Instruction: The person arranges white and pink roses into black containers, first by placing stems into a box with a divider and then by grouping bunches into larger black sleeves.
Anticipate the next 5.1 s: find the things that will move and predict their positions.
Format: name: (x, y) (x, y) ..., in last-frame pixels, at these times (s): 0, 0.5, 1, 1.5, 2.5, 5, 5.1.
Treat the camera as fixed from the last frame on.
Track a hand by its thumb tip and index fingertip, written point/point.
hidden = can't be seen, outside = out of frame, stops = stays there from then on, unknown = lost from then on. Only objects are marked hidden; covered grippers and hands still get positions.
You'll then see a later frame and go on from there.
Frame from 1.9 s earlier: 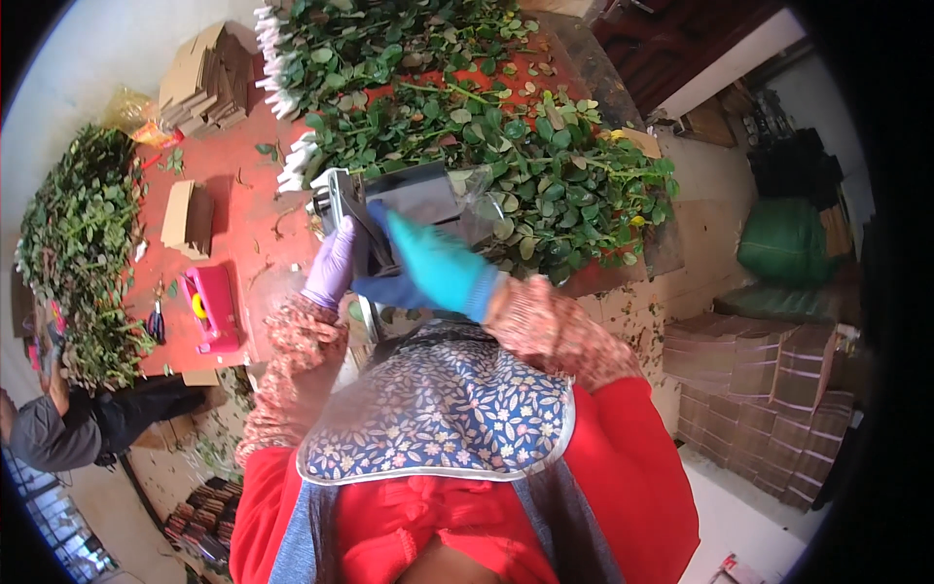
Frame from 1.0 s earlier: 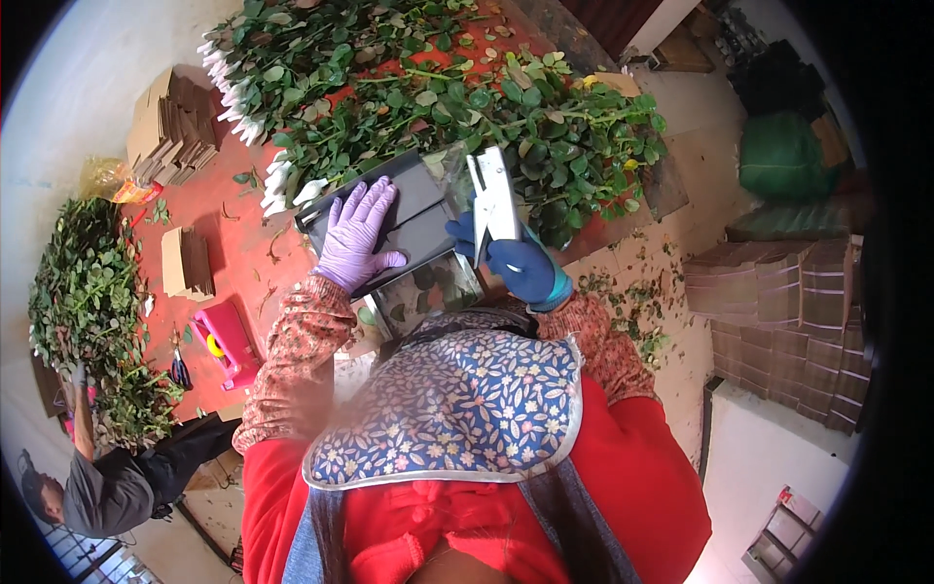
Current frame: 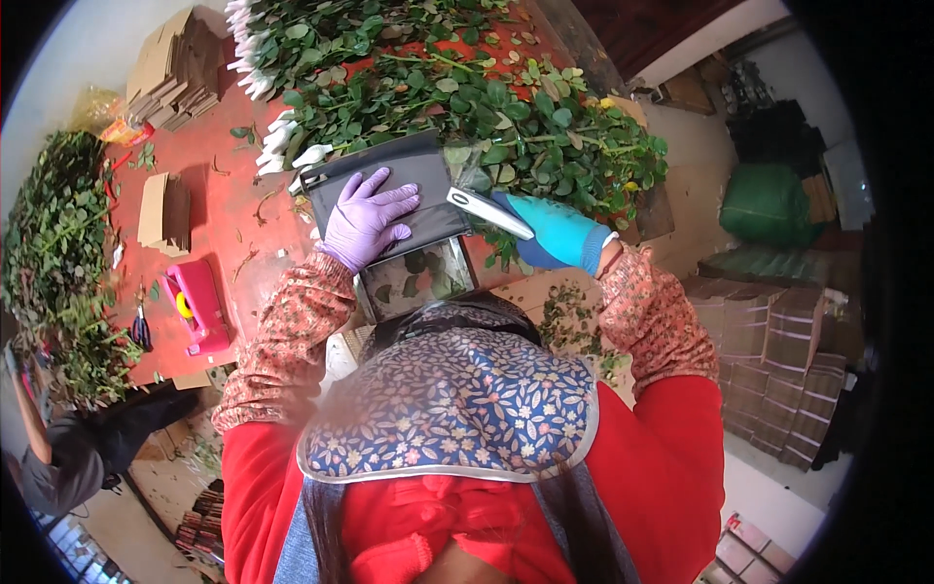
rose bunch in black sleeve: (460, 182) (460, 184) (457, 187) (462, 181) (447, 211) (455, 197) (446, 201)
silver plier stapler: (490, 213) (497, 203) (483, 199) (488, 198) (272, 306) (299, 272) (299, 272)
left hand: (408, 233)/(415, 198) (412, 239)/(417, 201) (407, 244)/(411, 206) (405, 237)/(410, 203) (310, 305)/(274, 296) (465, 240)/(469, 244) (484, 226)/(488, 233)
right hand: (521, 240)/(497, 199) (520, 231)/(491, 206) (516, 216)/(487, 201) (510, 223)/(508, 213) (470, 181)/(450, 154) (439, 129)/(433, 133) (437, 150)/(426, 151)

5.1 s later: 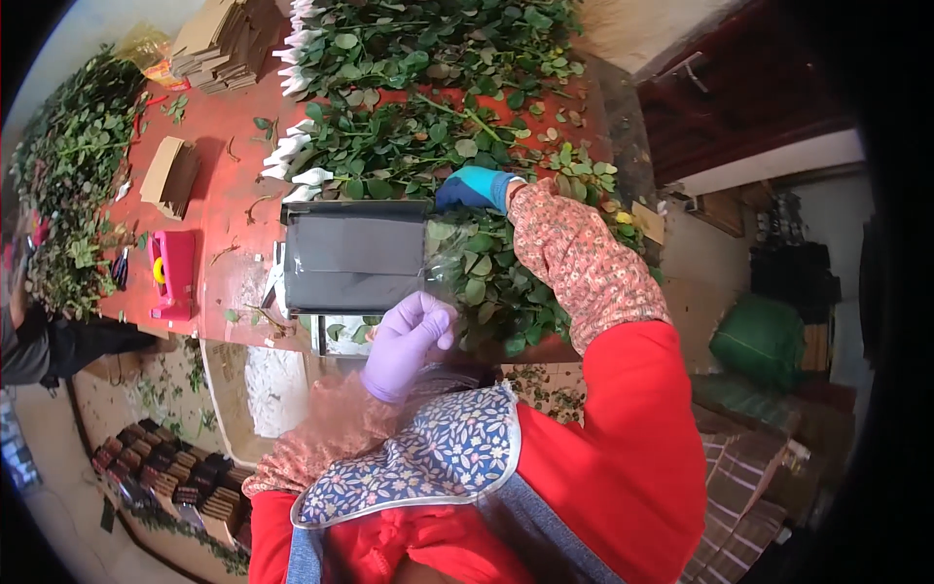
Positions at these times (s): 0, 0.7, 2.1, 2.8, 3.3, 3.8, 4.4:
left hand: (446, 311)/(448, 318) (456, 347)/(455, 354) (439, 300)/(429, 304) (253, 378)/(247, 371) (185, 272)/(188, 279) (169, 386)/(172, 389) (227, 358)/(231, 362)
right hand: (446, 206)/(437, 202) (487, 267)/(468, 263) (467, 311)/(457, 300) (431, 354)/(441, 350) (312, 378)/(312, 363) (181, 327)/(185, 329) (233, 305)/(225, 298)

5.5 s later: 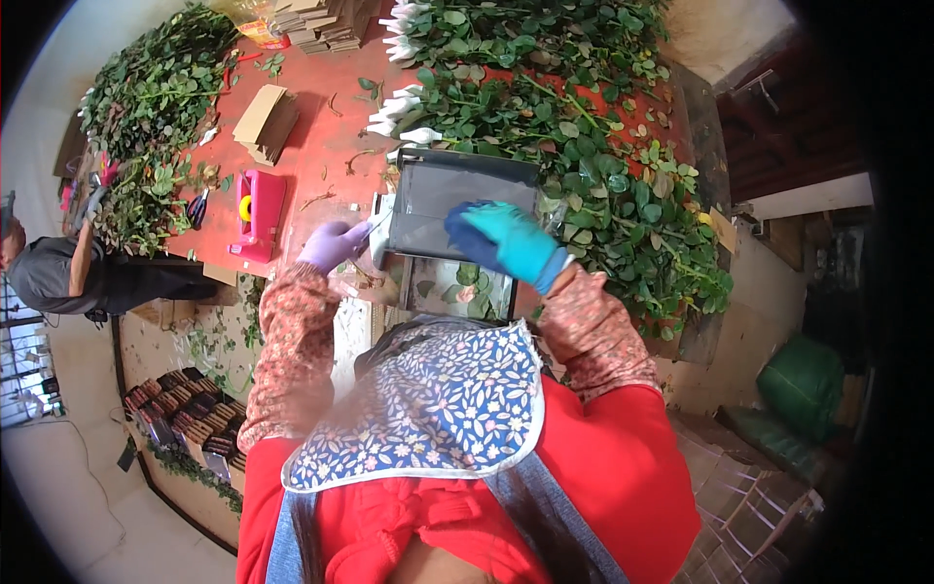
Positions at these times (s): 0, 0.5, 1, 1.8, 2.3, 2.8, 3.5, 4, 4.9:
rose bunch in black sleeve: (533, 207) (531, 228) (544, 214) (209, 369) (327, 565) outside outside (376, 583) (501, 583)
left hand: (369, 224)/(359, 242) (366, 215)/(373, 203) (409, 210)/(407, 211) (301, 505)/(206, 482) (334, 534)/(333, 556) outside outside (383, 577)/(392, 575) (510, 571)/(518, 567)
right hand: (452, 242)/(450, 222) (513, 296)/(519, 268) (566, 283)/(549, 265) (272, 288)/(266, 286) (278, 475)/(295, 483) (351, 567)/(363, 563) (365, 562)/(373, 558) (339, 535)/(347, 527) (489, 569)/(491, 561)

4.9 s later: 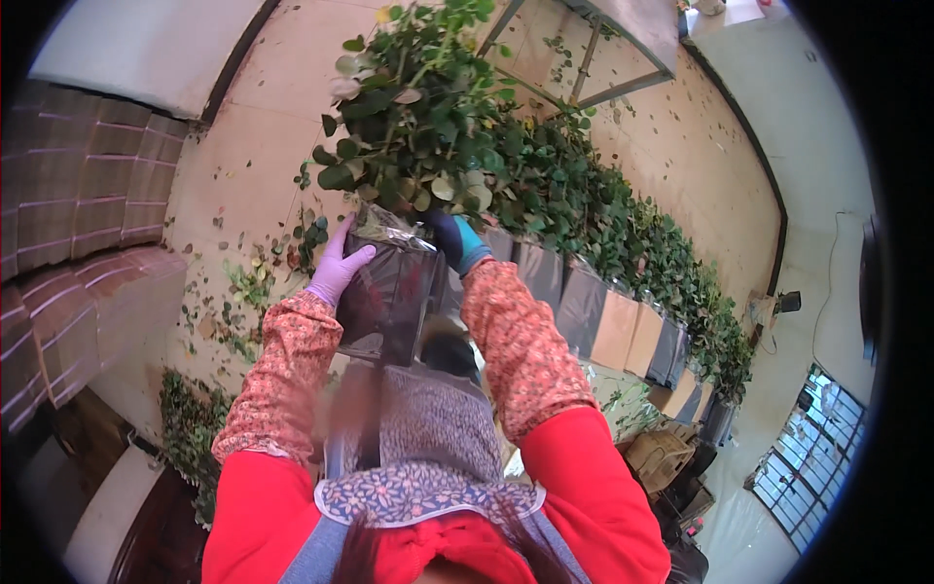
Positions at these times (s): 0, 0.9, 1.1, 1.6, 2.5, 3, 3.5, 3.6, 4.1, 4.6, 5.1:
rose bunch in black sleeve: (397, 219) (404, 214) (401, 214) (504, 243) (504, 239) (558, 290) (667, 343) (670, 342) (509, 253) (487, 248) (493, 237)
left hand: (374, 248)/(356, 214) (385, 218)/(381, 219) (379, 226)/(376, 215) (476, 269)/(450, 225) (464, 231)/(454, 222) (504, 293)/(500, 258) (651, 361)/(627, 306) (658, 366)/(628, 299) (484, 276)/(450, 245) (469, 288)/(438, 245) (470, 275)/(433, 230)
right hand: (423, 214)/(414, 222) (414, 220)/(446, 208) (405, 224)/(438, 207) (516, 267)/(539, 243) (515, 246)/(518, 243) (558, 302)/(560, 275) (669, 374)/(666, 349) (669, 371)/(666, 345) (509, 285)/(523, 267) (494, 294)/(515, 282) (498, 284)/(523, 269)

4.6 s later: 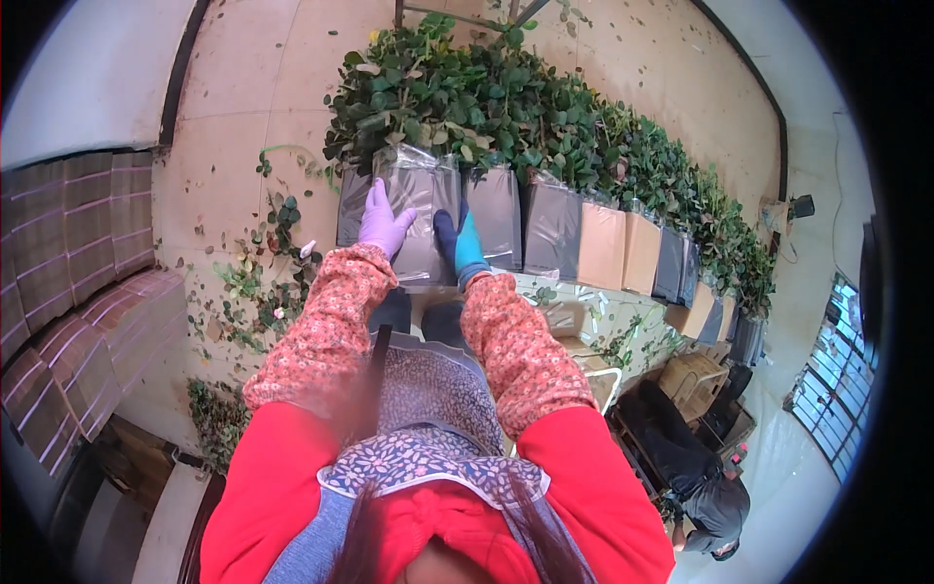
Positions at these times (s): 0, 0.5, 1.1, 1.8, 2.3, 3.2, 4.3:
left hand: (414, 209)/(374, 175) (410, 195)/(367, 163) (389, 181)/(363, 170) (320, 173)/(328, 180) (340, 268)/(336, 276) (379, 384)/(376, 373) outside
right hand: (438, 208)/(466, 194) (436, 196)/(467, 179) (429, 191)/(442, 184) (469, 235)/(460, 227) (490, 365)/(482, 369) (435, 449)/(428, 444) (365, 437)/(363, 432)

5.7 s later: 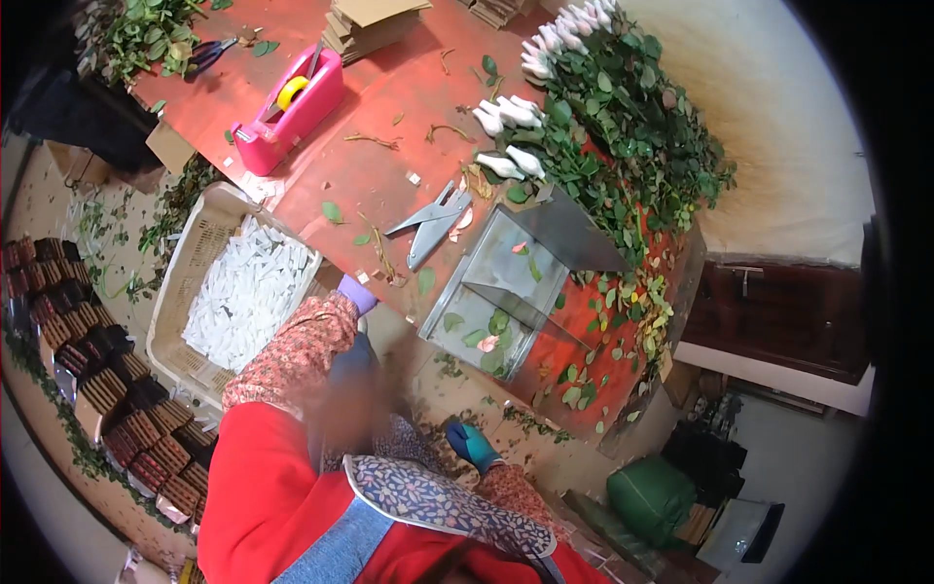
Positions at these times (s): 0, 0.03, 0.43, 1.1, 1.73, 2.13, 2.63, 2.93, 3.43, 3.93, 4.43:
black corrugated sheet: hidden hidden (404, 367) (411, 470) (547, 451) (718, 385) (541, 258) (520, 275) (509, 282) (526, 276) (565, 95)
left hand: (388, 282)/(393, 269) (386, 282)/(392, 269) (376, 410)/(391, 398) (390, 495)/(405, 474) (503, 526)/(543, 508) (518, 393)/(586, 386) (474, 252)/(482, 263) (473, 277)/(465, 285) (468, 289)/(454, 291) (301, 35)/(307, 27) outside/(311, 29)
right hand: (450, 431)/(449, 429) (447, 432)/(446, 430) (448, 380)/(433, 374) (392, 490)/(397, 476) (455, 439)/(456, 417) (613, 365)/(646, 355) (513, 298)/(510, 279) (514, 301)/(516, 280) (486, 300)/(496, 251) (516, 291)/(515, 261) (435, 53)/outside

